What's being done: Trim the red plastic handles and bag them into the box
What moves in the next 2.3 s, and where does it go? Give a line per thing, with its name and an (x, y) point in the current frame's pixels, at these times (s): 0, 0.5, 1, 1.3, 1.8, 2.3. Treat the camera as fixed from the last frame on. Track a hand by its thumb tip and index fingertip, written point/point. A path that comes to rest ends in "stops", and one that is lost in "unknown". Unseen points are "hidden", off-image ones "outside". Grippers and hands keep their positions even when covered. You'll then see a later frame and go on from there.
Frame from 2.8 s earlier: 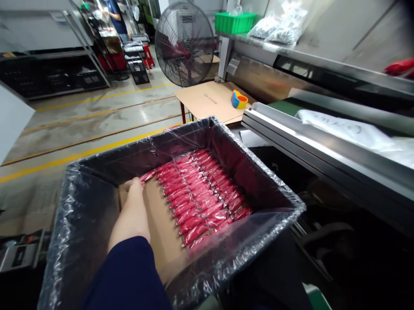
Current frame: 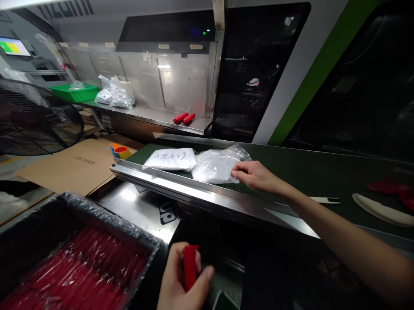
red plastic handle: hidden (182, 266) (218, 255) (216, 280) (209, 308) (193, 285)
small clear plastic bag: hidden (206, 259) (201, 274) (203, 277) (181, 277) (171, 282)
right hand: (229, 173)/(233, 179) (217, 254)/(221, 265) (241, 277)/(234, 270) outside outside outside/(206, 303)

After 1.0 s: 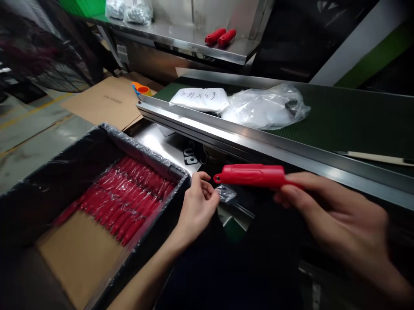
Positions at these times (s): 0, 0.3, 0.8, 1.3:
red plastic handle: (254, 176) (244, 196) (231, 214) (217, 200)
small clear plastic bag: (226, 194) (227, 195) (207, 193) (198, 194)
left hand: (216, 193)/(212, 182) (221, 192)/(217, 195) (214, 199)/(218, 203) (211, 211)/(217, 213)
right hand: (278, 194)/(272, 188) (270, 226)/(259, 218) (252, 234)/(238, 226) (235, 220)/(228, 211)

